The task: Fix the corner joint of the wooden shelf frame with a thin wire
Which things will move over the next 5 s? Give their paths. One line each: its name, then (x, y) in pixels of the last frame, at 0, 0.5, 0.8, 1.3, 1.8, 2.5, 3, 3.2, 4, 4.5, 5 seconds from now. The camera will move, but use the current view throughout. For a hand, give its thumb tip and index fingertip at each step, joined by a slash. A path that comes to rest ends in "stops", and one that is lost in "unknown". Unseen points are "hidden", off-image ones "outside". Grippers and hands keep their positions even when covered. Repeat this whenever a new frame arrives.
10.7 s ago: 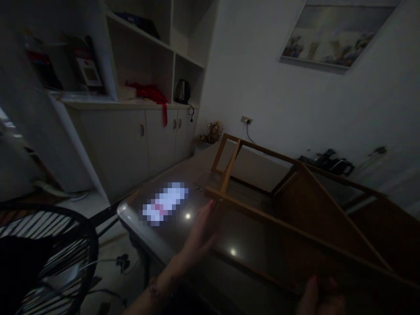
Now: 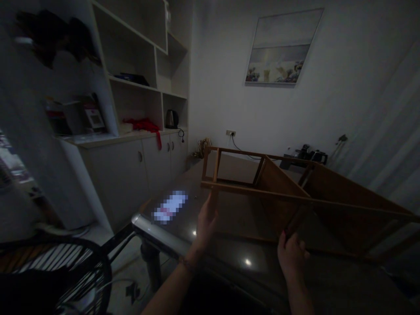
small dark screw: hidden hidden hidden (236, 218) (236, 218) hidden hidden hidden (240, 207) (212, 186) (208, 184)
right hand: (284, 234)/(286, 238) (286, 236)/(289, 242) (286, 236)/(290, 243) (286, 236)/(290, 243) (291, 236)/(315, 236) (243, 221)/(246, 228) (248, 219)/(250, 225) (244, 220)/(247, 225) (239, 210)/(243, 216) (217, 191)/(218, 199) (214, 188)/(219, 196)

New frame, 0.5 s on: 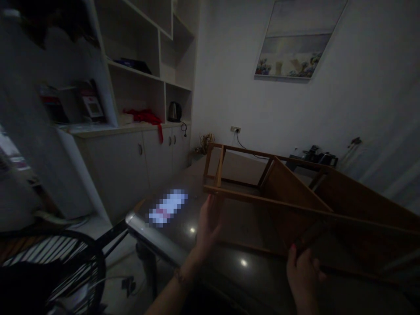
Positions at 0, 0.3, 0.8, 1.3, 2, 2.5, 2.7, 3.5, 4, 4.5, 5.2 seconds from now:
small dark screw: hidden hidden (240, 227) (240, 227) hidden hidden hidden (245, 214) (216, 193) (212, 190) (211, 186)
right hand: (293, 247)/(296, 253) (294, 248)/(297, 255) (295, 247)/(296, 254) (301, 249)/(329, 252) (247, 227)/(249, 234) (252, 225)/(254, 232) (248, 226)/(250, 230) (243, 216)/(247, 222) (221, 198)/(222, 206) (218, 193)/(222, 202) (219, 189)/(224, 197)

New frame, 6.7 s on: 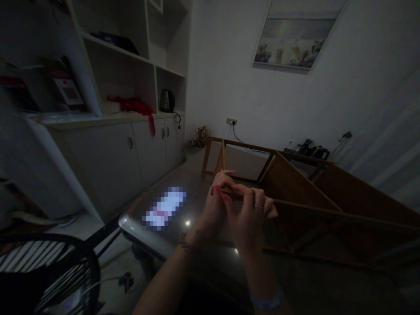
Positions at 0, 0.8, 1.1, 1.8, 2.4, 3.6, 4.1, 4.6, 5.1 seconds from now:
thin metal hex key: hidden hidden hidden (273, 229) (264, 260) (230, 204) stops
left hand: (216, 187)/(235, 192) (225, 196)/(235, 190) stops
right hand: (224, 194)/(234, 189) (227, 194)/(232, 196) (227, 193)/(235, 192) (263, 221)/(267, 209) (260, 258)/(248, 252) (230, 221)/(224, 216) (230, 218)/(220, 222) (229, 217)/(228, 209) (230, 217)/(221, 212)

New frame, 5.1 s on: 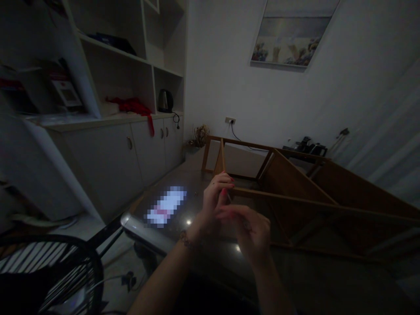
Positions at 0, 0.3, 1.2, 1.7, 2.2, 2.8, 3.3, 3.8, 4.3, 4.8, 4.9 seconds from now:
right hand: (229, 212)/(221, 206) (229, 220)/(215, 207) (222, 216)/(219, 214) (220, 214)/(216, 210) (224, 213)/(217, 206) (231, 217)/(226, 213) (230, 217)/(223, 210) (228, 218)/(221, 206) (226, 220)/(219, 209) (220, 217)/(220, 215) (219, 215)/(220, 216)

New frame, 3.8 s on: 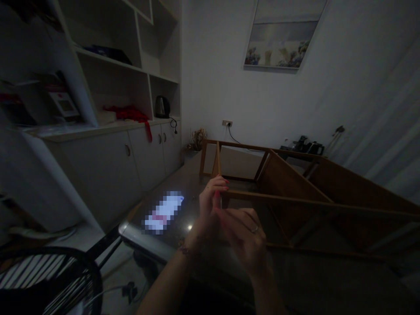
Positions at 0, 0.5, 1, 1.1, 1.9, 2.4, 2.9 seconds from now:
right hand: (224, 221)/(215, 210) (222, 223)/(214, 213) (216, 220)/(216, 218) (215, 219)/(216, 219) (212, 213)/(213, 218) (216, 220)/(213, 217) (215, 215)/(212, 217)

